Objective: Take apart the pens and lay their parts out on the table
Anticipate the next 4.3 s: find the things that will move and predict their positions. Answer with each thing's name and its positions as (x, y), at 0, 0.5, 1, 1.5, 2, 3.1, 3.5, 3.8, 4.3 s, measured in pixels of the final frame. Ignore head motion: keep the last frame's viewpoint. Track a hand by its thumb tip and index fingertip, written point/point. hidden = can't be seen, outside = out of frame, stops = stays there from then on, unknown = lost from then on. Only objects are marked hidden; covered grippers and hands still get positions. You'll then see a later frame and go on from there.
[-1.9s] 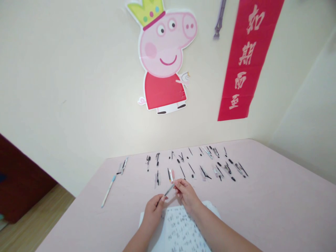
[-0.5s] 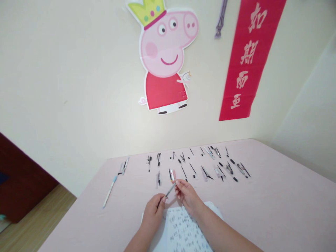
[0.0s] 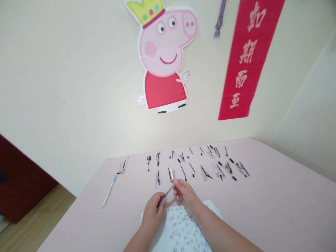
clear pen barrel: (170, 188) (170, 189) (170, 189) (171, 189) (170, 190) (171, 187) (175, 183) (178, 180) (180, 179)
left hand: (166, 199)/(167, 199) (164, 197)/(168, 201) (165, 197)/(168, 200) (164, 197)/(168, 200) (165, 197)/(168, 200) (165, 196)/(168, 194) (163, 196)/(166, 194) (162, 196)/(165, 194) (160, 195)/(162, 193)
right hand: (175, 182)/(172, 183) (174, 183)/(172, 183) (174, 183)/(172, 183) (174, 183)/(173, 184) (173, 183)/(174, 185) (174, 182)/(175, 186) (178, 179)/(177, 181) (181, 176)/(180, 177) (181, 177)/(180, 180)

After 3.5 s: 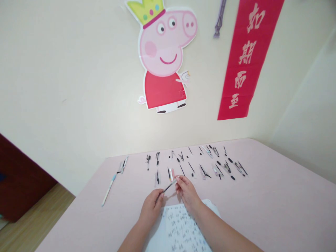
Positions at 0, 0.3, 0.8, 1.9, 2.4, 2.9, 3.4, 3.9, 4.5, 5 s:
clear pen barrel: (174, 182) (177, 179) (179, 178) (177, 180) (179, 176) (181, 172) (183, 168) hidden hidden (148, 180)
black ink refill: (167, 188) (167, 188) (165, 186) (166, 187) (166, 186) (166, 188) (174, 172) (144, 189) stops
clear pen cap and grip section: (159, 197) (158, 196) (155, 197) (157, 197) (157, 197) (157, 198) (153, 194) (136, 186) hidden hidden
left hand: (162, 195)/(165, 193) (161, 195)/(164, 193) (159, 194)/(161, 192) (161, 195)/(164, 193) (161, 194)/(164, 193) (162, 195)/(164, 194) (158, 192)/(159, 190) (137, 183)/(139, 183) (139, 182)/(142, 182) (139, 184)/(142, 183)
right hand: (177, 178)/(176, 180) (180, 175)/(179, 177) (180, 176)/(179, 179) (178, 177)/(176, 179) (171, 184)/(170, 183) (172, 183)/(171, 183) (178, 167)/(179, 172) (146, 187)/(145, 188) (143, 185)/(145, 183) (150, 193)/(146, 189)

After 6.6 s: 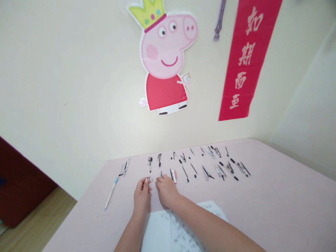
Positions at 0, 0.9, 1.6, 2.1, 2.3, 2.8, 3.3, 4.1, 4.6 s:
clear pen cap and grip section: hidden (158, 186) (151, 183) (164, 194) (164, 194) (162, 194) (144, 181) (145, 181) (147, 182)
left hand: (148, 179)/(148, 178) (158, 182)/(155, 180) (152, 181)/(150, 180) (165, 187)/(167, 184) (164, 187)/(166, 184) (164, 186)/(164, 186) (147, 179)/(146, 178) (144, 178)/(144, 175) (146, 178)/(147, 173)
right hand: (158, 186)/(156, 188) (163, 187)/(164, 188) (162, 186)/(163, 188) (167, 189)/(162, 190) (167, 189)/(162, 190) (166, 192)/(162, 190) (168, 190)/(162, 184) stops

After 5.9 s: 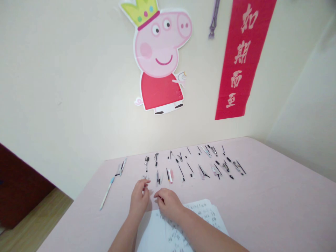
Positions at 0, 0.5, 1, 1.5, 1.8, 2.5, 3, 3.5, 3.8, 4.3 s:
white pen: (107, 195) (107, 195) (108, 188) (110, 187) (142, 188) (152, 197) (151, 198) (151, 197) (154, 193) (147, 193)
light blue pen cap: (112, 180) (112, 180) (112, 181) (114, 183) (147, 181) (157, 191) (156, 192) (156, 191) (160, 187) (156, 197)
left hand: (147, 189)/(150, 183) (134, 189)/(136, 185) (108, 189)/(107, 184) (110, 185)/(110, 188) (145, 188)/(144, 186) (157, 195)/(158, 192) (157, 194)/(159, 194) (157, 194)/(159, 191) (157, 195)/(158, 191) (151, 192)/(150, 191)
right hand: (160, 199)/(153, 198) (159, 201)/(152, 203) (159, 201)/(153, 203) (159, 201)/(153, 202) (160, 192)/(156, 190) (159, 187)/(159, 188) (158, 188)/(158, 191) (158, 187)/(159, 191) (161, 183)/(162, 186) (159, 199)/(156, 198)

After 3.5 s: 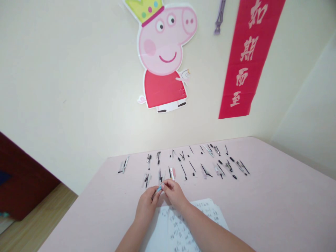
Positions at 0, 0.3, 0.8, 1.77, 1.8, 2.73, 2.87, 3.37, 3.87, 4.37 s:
white pen: (154, 195) (157, 191) (150, 191) (158, 191) stops
left hand: (160, 192)/(162, 189) (160, 193)/(161, 188) (154, 189)/(153, 189) (160, 192)/(158, 195) (160, 192)/(158, 196) (161, 191)/(161, 196) (161, 190)/(162, 195) (160, 191)/(162, 195) (161, 191)/(160, 194) (160, 192)/(159, 195)
right hand: (161, 185)/(161, 189) (164, 181)/(164, 184) (162, 197)/(159, 195) (161, 185)/(163, 187) stops

